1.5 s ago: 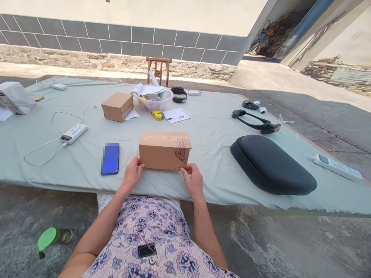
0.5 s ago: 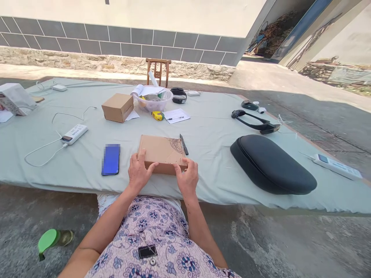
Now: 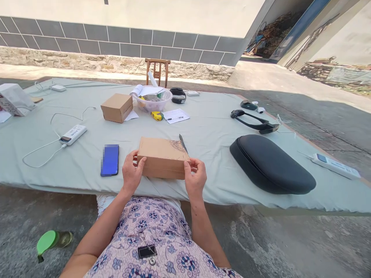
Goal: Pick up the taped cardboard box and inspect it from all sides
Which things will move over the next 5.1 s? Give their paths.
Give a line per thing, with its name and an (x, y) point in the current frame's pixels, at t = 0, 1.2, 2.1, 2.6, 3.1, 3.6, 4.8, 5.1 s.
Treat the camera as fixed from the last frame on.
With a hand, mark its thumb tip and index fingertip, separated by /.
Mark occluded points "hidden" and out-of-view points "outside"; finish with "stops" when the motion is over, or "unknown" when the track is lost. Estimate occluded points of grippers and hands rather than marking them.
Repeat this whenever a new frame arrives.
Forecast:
taped cardboard box with black scribbles: (163, 158) (168, 160) (163, 153) (164, 154) (165, 152) (162, 152) (159, 142) (160, 143)
left hand: (144, 157)/(139, 151) (157, 156)/(145, 140) (148, 152)/(147, 146) (156, 159)/(148, 145) (151, 162)/(143, 144) (146, 159)/(138, 145) (158, 165)/(155, 149) (158, 167)/(152, 150)
right hand: (186, 162)/(188, 160) (182, 159)/(187, 149) (183, 152)/(183, 143) (179, 157)/(186, 146) (171, 167)/(181, 159) (176, 165)/(185, 155) (156, 164)/(159, 156) (166, 163)/(168, 158)

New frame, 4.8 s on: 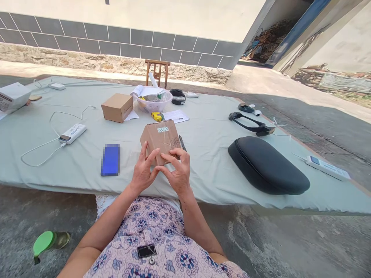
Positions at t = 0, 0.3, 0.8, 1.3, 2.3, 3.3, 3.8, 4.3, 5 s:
taped cardboard box with black scribbles: (161, 142) (162, 143) (166, 147) (174, 152) (168, 158) (167, 158) (164, 157) (162, 154) (166, 154)
left hand: (159, 164)/(157, 149) (160, 167)/(154, 150) (151, 162)/(147, 145) (162, 174)/(155, 151) (145, 161)/(148, 145) (146, 164)/(151, 149) (149, 164)/(146, 150) unknown
right hand: (157, 164)/(161, 155) (168, 162)/(170, 158) (166, 168)/(162, 165) (172, 168)/(182, 159) (177, 184)/(199, 148) (183, 160)/(176, 158) (173, 181)/(170, 168) (168, 181)/(169, 167) (177, 167)/(173, 172)

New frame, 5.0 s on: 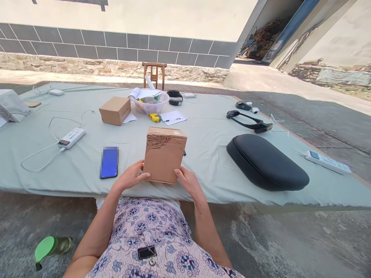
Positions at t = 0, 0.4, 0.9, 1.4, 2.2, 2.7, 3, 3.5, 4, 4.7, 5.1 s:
taped cardboard box with black scribbles: (164, 155) (163, 154) (164, 151) (166, 145) (166, 146) (164, 143) (163, 142) (163, 141) stops
black marker pen: (185, 153) (185, 153) (185, 153) (185, 153) (185, 153) (185, 153) (185, 153) (185, 153) (185, 153) (185, 153) (193, 154)
left hand: (149, 173)/(152, 169) (146, 177)/(150, 166) (143, 157)/(141, 141) (155, 147)/(157, 137) (155, 144)/(157, 139) (156, 144)/(156, 136) (156, 143)/(156, 137) (154, 145)/(151, 129) (153, 155)/(146, 140) (153, 161)/(143, 145) (154, 162)/(144, 146)
right hand: (175, 168)/(172, 173) (172, 169)/(169, 169) (173, 168)/(170, 169) (173, 156)/(183, 142) (182, 147)/(179, 139) (180, 141)/(178, 135) (181, 138)/(177, 133) (181, 138)/(177, 132) (181, 137)/(176, 130) (181, 136)/(179, 134) (179, 150)/(176, 147)

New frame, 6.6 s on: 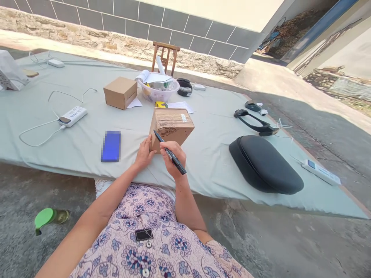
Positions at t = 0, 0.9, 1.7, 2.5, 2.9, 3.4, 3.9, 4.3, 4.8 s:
black marker pen: (170, 152) (190, 153) (201, 151) stops
smartphone with blue screen: (111, 146) (111, 146) (117, 146) (124, 152) (126, 152) (154, 145) (159, 149) (114, 141) (107, 147)
left hand: (154, 151)/(151, 135) (136, 141)/(138, 133) (110, 142)/(110, 145) (117, 145)/(119, 147) (121, 144)/(119, 145) (144, 141)/(139, 141) (151, 145)/(146, 145) (105, 137)/(103, 136) (104, 140)/(101, 141)
right hand: (164, 151)/(161, 148) (189, 157)/(185, 149) (201, 154)/(205, 146) (199, 159)/(199, 154) (187, 159)/(184, 157) (168, 173)/(162, 158) (163, 174)/(162, 165) (181, 158)/(179, 155) (183, 162)/(180, 159)

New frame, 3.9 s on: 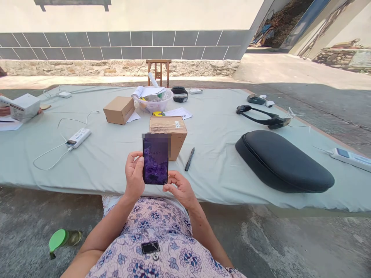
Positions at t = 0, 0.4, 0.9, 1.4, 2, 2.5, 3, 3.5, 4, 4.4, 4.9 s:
taped cardboard box with black scribbles: (170, 136) (170, 136) (170, 136) (170, 136) (163, 141) (161, 147) (162, 148) (161, 147) (161, 147) (162, 147) (158, 149)
smartphone with blue screen: (155, 159) (115, 157) (110, 163) stops
left hand: (143, 156)/(141, 157) (106, 153)/(104, 153) (106, 157)/(104, 158) (151, 142)/(143, 126) (152, 136)/(151, 129) (142, 160)/(145, 154) (141, 161)/(144, 152) (147, 161)/(143, 151) (140, 161)/(140, 149) (160, 145)/(144, 131) (147, 144)/(142, 137)
right hand: (162, 184)/(161, 175) (181, 166)/(179, 163) (187, 169)/(183, 166) (183, 158)/(187, 149) (179, 159)/(183, 149) (179, 155)/(181, 148) (178, 160)/(186, 149) (173, 166)/(177, 161) (172, 165)/(178, 156) (173, 149)/(185, 138) (166, 164)/(163, 159)

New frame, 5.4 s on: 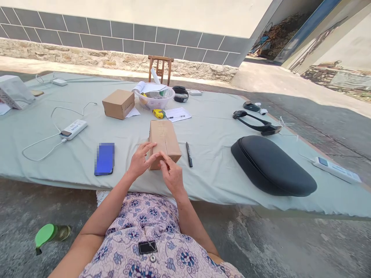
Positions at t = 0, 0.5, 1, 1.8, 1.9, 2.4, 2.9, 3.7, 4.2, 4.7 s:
taped cardboard box with black scribbles: (164, 142) (160, 142) (155, 140) (166, 150) (166, 150) (164, 148) (165, 148) (168, 156) (163, 149) (166, 147)
left hand: (157, 154)/(157, 145) (148, 148)/(153, 142) (139, 145)/(144, 140) (167, 166)/(146, 139) (170, 170)/(149, 139) (167, 171)/(146, 140) (164, 173)/(151, 141) (149, 172)/(144, 141) (135, 147)/(142, 142) unknown
right hand: (162, 162)/(158, 152) (173, 159)/(172, 162) (169, 163)/(169, 164) (183, 159)/(184, 155) (181, 160)/(185, 153) (169, 162)/(174, 157) (172, 161)/(175, 155) (206, 158)/(199, 157) (181, 163)/(189, 147) (181, 163)/(194, 147)

